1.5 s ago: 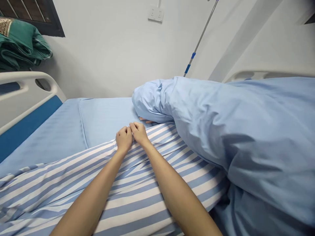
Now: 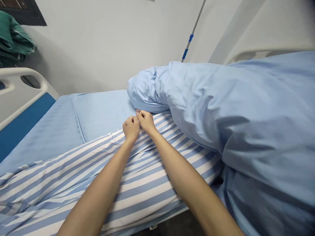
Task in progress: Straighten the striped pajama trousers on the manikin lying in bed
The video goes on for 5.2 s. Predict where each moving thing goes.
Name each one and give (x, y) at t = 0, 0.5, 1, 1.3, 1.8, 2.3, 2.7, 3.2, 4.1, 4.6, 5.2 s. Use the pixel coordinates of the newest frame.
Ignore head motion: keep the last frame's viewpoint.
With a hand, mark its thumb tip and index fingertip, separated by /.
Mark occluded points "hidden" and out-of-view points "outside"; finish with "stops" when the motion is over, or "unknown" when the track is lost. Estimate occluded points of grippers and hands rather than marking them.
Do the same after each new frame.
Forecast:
blue and white striped pajama trousers: (129, 170) (133, 167) (133, 169) (133, 170) (134, 167) (137, 166) (128, 170) (119, 170) (105, 176) stops
left hand: (134, 117)/(136, 125) (146, 108)/(148, 115) (145, 114)/(146, 118) (146, 115)/(147, 118) (145, 113)/(147, 120) (149, 108)/(151, 115) (127, 121)/(126, 129) (45, 158)/(46, 164) (48, 159)/(53, 159) (36, 149)/(45, 155) (48, 144)/(61, 149)
right hand: (138, 114)/(141, 120) (148, 106)/(147, 112) (148, 107)/(148, 113) (148, 104)/(147, 110) (149, 109)/(150, 115) (152, 107)/(151, 114) (148, 110)/(147, 116) (147, 112)/(147, 118) (39, 151)/(45, 157) (42, 145)/(48, 154) (50, 141)/(54, 149)

